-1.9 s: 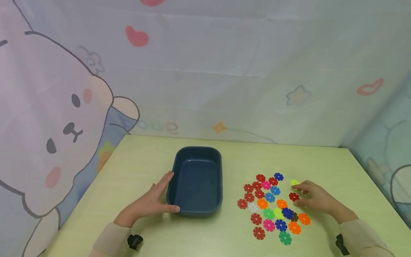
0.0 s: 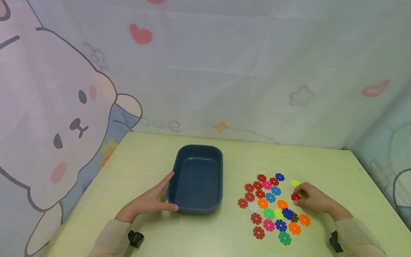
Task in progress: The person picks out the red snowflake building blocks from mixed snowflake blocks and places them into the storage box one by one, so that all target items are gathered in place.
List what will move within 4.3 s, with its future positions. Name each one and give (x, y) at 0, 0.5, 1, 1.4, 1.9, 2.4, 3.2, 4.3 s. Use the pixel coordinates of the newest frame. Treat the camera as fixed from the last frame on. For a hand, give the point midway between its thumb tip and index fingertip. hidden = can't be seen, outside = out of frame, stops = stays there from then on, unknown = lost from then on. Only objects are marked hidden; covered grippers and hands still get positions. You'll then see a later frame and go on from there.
red snowflake block: (296, 196) (296, 196) (297, 196) (296, 197) (297, 197) (296, 198) (262, 174) (195, 181)
right hand: (287, 195) (285, 195) (284, 194) (285, 195) (286, 196) (286, 195) (255, 173) (192, 181)

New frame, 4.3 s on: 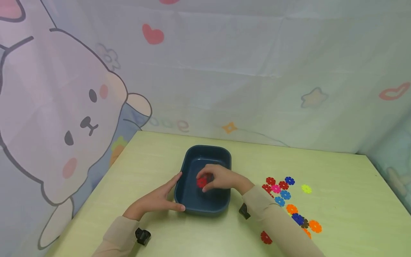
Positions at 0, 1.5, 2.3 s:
red snowflake block: (202, 182) (192, 198) (193, 199)
right hand: (199, 182) (191, 197) (198, 182)

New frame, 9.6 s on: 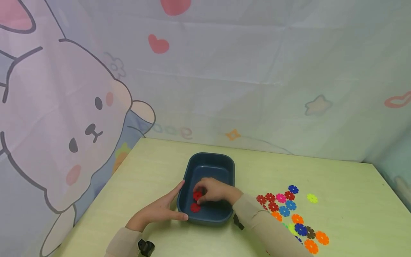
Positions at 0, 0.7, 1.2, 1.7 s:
right hand: (195, 194) (195, 195) (195, 195) (204, 184)

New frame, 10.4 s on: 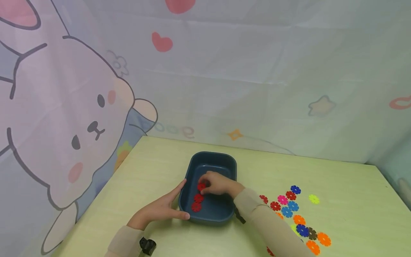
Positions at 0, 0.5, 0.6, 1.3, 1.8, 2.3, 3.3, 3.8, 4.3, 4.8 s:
right hand: (199, 185) (199, 187) (199, 187) (202, 174) (238, 173) (255, 187) (257, 195) stops

